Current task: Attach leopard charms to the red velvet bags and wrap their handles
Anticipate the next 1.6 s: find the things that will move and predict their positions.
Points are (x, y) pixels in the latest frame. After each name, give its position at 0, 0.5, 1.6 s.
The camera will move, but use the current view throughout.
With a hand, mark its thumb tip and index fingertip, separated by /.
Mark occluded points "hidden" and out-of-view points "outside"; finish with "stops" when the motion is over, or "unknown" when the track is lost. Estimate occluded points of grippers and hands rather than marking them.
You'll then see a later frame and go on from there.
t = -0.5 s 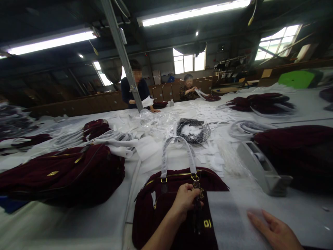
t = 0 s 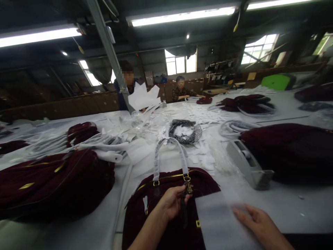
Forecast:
white wrapping sheet: (223, 221) (201, 211) (199, 203)
leopard charm: (186, 201) (184, 197) (181, 189)
left hand: (185, 186)/(187, 189) (185, 179)/(188, 182) (185, 176)/(187, 179)
right hand: (235, 208)/(227, 211) (204, 195)/(200, 192) (212, 199)/(214, 195)

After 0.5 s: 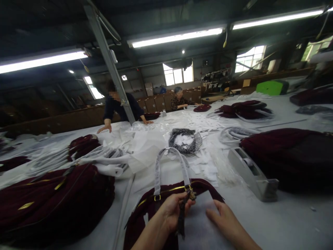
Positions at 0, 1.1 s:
white wrapping sheet: (202, 224) (200, 215)
leopard charm: (184, 210) (180, 200)
right hand: (204, 205)/(200, 202) (212, 210)/(214, 205)

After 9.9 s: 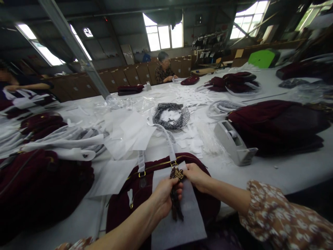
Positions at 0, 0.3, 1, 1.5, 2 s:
white wrapping sheet: (181, 212) (185, 210) (191, 209) (186, 208) (189, 209)
leopard charm: (176, 191) (176, 190) (179, 193) (181, 192) (183, 195)
left hand: (177, 174)/(180, 179) (173, 172)/(180, 178) (178, 177)/(183, 184) (164, 174)/(159, 174) (174, 174)/(180, 176)

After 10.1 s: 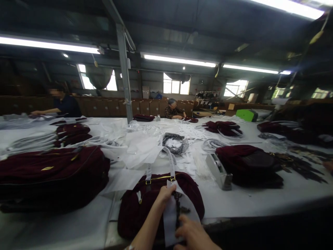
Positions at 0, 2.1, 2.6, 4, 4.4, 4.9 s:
white wrapping sheet: (180, 214) (175, 205) (169, 210) (170, 207) (171, 208) (178, 210)
leopard charm: (178, 205) (177, 206) hidden (172, 208) (172, 208) (174, 210)
right hand: (181, 222)/(179, 226) (187, 202)/(185, 210) (174, 185)/(178, 191) (173, 183)/(178, 190) (175, 184)/(176, 191) (173, 181)/(177, 189)

